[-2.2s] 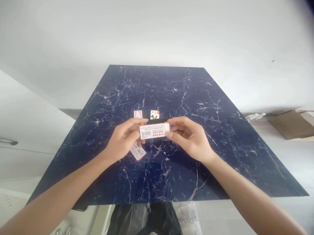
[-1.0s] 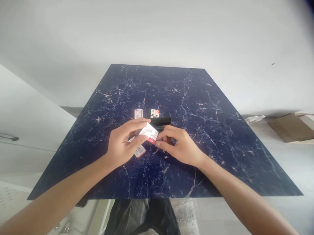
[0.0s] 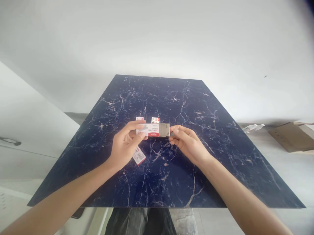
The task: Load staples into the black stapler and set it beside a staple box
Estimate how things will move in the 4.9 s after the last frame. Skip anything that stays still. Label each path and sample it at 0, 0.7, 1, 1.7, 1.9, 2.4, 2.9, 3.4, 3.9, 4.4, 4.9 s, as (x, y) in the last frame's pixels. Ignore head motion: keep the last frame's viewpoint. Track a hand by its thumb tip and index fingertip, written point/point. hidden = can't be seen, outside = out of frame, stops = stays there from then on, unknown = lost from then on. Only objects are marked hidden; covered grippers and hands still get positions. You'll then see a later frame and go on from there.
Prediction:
red and white staple box: (148, 130) (155, 136) (155, 142) (150, 149) stops
silver strip of staples: (173, 133) hidden hidden (178, 134) (188, 129) (186, 124) (184, 124) (174, 129) (173, 131) hidden hidden
left hand: (144, 136)/(145, 129) (153, 145)/(153, 129) (155, 148)/(157, 133) (142, 129)/(143, 127) (142, 129)/(142, 128) (142, 129)/(143, 128) (142, 129)/(143, 128) (142, 129)/(144, 129) (143, 129)/(144, 129) (145, 133)/(145, 127) (152, 141)/(152, 127)
right hand: (173, 130)/(169, 132) (168, 135)/(164, 138) (168, 141)/(165, 142) (170, 134)/(168, 132) (185, 129)/(183, 127) (189, 125)/(187, 124) (187, 126)/(186, 125) (180, 131)/(175, 131) (178, 132)/(172, 131) (182, 129)/(178, 125) (171, 138)/(173, 117)

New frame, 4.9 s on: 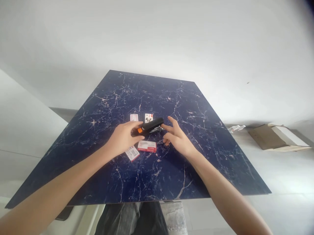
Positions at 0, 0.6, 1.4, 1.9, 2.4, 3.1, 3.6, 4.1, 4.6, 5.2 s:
black stapler with orange button: (150, 127) (164, 130) (164, 130) (164, 130) (164, 130) (164, 130) (164, 130) (164, 130) (164, 130) (204, 120)
red and white staple box: (147, 146) (155, 157) hidden hidden (157, 144) (157, 144) (157, 144) (157, 144) (157, 144) (199, 130)
red and white staple box with barcode: (132, 153) (136, 157) (152, 149) (158, 140) (159, 142) (159, 142) (159, 142) (159, 142) (160, 142) (202, 129)
small pink and white box: (134, 117) (134, 117) (134, 117) (134, 117) (135, 120) (159, 136) (157, 136) (157, 136) (158, 137) (201, 125)
small white box with black picture: (149, 117) (149, 117) (149, 117) (149, 117) (149, 117) (149, 117) (149, 117) (154, 123) (155, 124) (196, 118)
left hand: (146, 138)/(147, 125) (137, 159)/(140, 140) (154, 155)/(161, 134) (159, 150)/(163, 120) (137, 129)/(137, 108) (161, 151)/(161, 120) (155, 148)/(154, 121) (150, 130)/(157, 119) (156, 143)/(157, 117) (198, 132)/(201, 108)
right hand: (165, 136)/(167, 116) (168, 164)/(158, 161) (170, 169)/(168, 161) (184, 136)/(182, 120) (176, 124)/(173, 114) (173, 124)/(171, 116) (173, 124)/(169, 119) (172, 125)/(168, 120) (168, 124)/(168, 128) (207, 121)/(204, 121)

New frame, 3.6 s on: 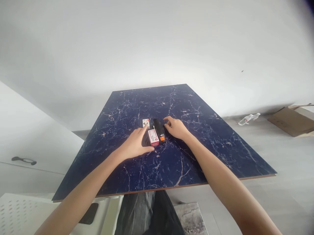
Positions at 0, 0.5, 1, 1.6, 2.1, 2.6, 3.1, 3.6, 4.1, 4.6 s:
black stapler with orange button: (159, 130) (159, 130) (159, 131) (196, 116) (196, 117) (198, 115) (206, 109) (205, 110) (208, 110) (208, 110)
red and white staple box: (155, 143) (155, 143) (155, 143) (192, 126) (190, 127) (193, 128) (203, 120) (200, 120) stops
red and white staple box with barcode: (154, 140) (154, 140) (155, 140) (193, 123) (191, 125) (194, 125) (203, 117) stops
small pink and white box: (153, 136) (153, 136) (154, 136) (192, 120) (192, 121) (194, 121) (204, 114) stops
small white box with black picture: (146, 123) (150, 126) (150, 127) (188, 115) (187, 114) (194, 112) (203, 105) (189, 110) stops
left hand: (152, 145)/(149, 124) (148, 133)/(152, 122) (153, 141)/(151, 121) (192, 127)/(190, 106) (183, 121)/(185, 115) (191, 127)/(193, 114) (198, 119)/(200, 107) (157, 125)/(162, 124) (147, 120)/(151, 120) (156, 128)/(148, 131)
right hand: (167, 125)/(164, 121) (167, 125)/(163, 122) (160, 124)/(162, 128) (196, 116)/(196, 116) (197, 121)/(195, 116) (200, 119)/(198, 115) (213, 110)/(213, 108) (203, 119)/(202, 115) (183, 127)/(183, 129) (165, 127)/(168, 130)

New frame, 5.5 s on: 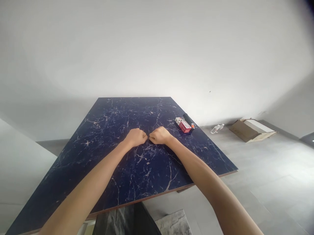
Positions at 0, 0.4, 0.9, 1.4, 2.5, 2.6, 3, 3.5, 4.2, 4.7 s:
black stapler with orange button: (189, 121) (189, 121) (187, 119) (177, 120) (111, 128) (111, 128) (113, 128) (113, 129) (110, 129) (110, 129)
small pink and white box: (186, 124) (186, 124) (186, 124) (186, 124) (103, 130) (104, 130) (104, 129) (104, 128) (101, 128) (95, 130)
small white box with black picture: (179, 121) (179, 121) (179, 121) (179, 121) (106, 122) (107, 123) (109, 122) (112, 123) stops
left hand: (145, 136)/(141, 143) (145, 135)/(145, 133) (139, 144)/(142, 139) (137, 140)/(139, 139) (106, 136)/(106, 127) (105, 135)/(106, 128) (106, 135)/(106, 128) (102, 130)/(103, 129) (96, 129)/(95, 126) (100, 131)/(100, 131)
right hand: (151, 137)/(154, 139) (156, 131)/(155, 129) (186, 122)/(190, 119) (177, 122)/(177, 121) (123, 128)/(120, 118) (123, 129)/(120, 118) (126, 122)/(122, 114) (129, 119)/(125, 118) (126, 120)/(124, 120) (128, 118)/(127, 117)

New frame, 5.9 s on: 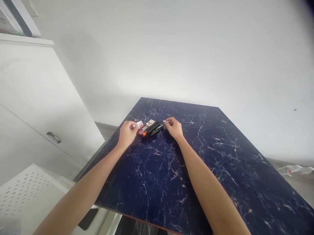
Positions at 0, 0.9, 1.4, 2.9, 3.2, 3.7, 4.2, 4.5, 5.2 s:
red and white staple box: (143, 131) (144, 126) (147, 123) (146, 121) (147, 120) (147, 121) (143, 123) (138, 127) hidden
silver strip of staples: (166, 121) (169, 119) (153, 116) (153, 116) hidden hidden hidden hidden hidden
left hand: (137, 127)/(138, 125) (141, 129)/(144, 126) (143, 126)/(145, 120) (140, 122)/(141, 120) (140, 122)/(142, 118) (142, 123)/(142, 119) (140, 121)/(142, 119) (136, 124)/(138, 122) (145, 133)/(144, 133)
right hand: (167, 123)/(166, 122) (169, 120)/(169, 117) (153, 117)/(152, 115) (151, 118)/(151, 115) (152, 116)/(150, 116) (153, 114)/(150, 116) (149, 121)/(145, 119) (158, 119)/(155, 116) (175, 124)/(172, 123)

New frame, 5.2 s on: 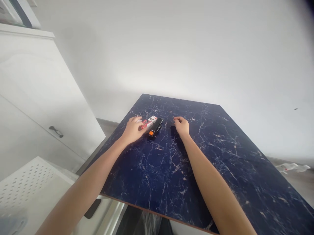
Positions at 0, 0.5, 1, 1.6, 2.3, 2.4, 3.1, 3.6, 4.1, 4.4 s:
black stapler with orange button: (156, 127) (156, 127) (156, 127) (156, 127) (156, 127) (156, 127) (156, 131) (155, 129) (156, 127) (161, 136)
left hand: (147, 129)/(145, 128) (141, 127)/(143, 122) (135, 121)/(137, 117) (147, 129)/(144, 118) (142, 123)/(141, 116) (142, 123)/(141, 118) (151, 122)/(150, 117) (155, 142)/(155, 121) (151, 121)/(151, 115) (160, 132)/(165, 127)
right hand: (176, 121)/(173, 119) (175, 122)/(172, 120) (172, 122)/(170, 121) (172, 123)/(168, 122) (164, 128)/(163, 116) (164, 127)/(163, 116) (163, 129)/(160, 118) (163, 131)/(159, 119) (171, 126)/(171, 119) (175, 136)/(173, 125)

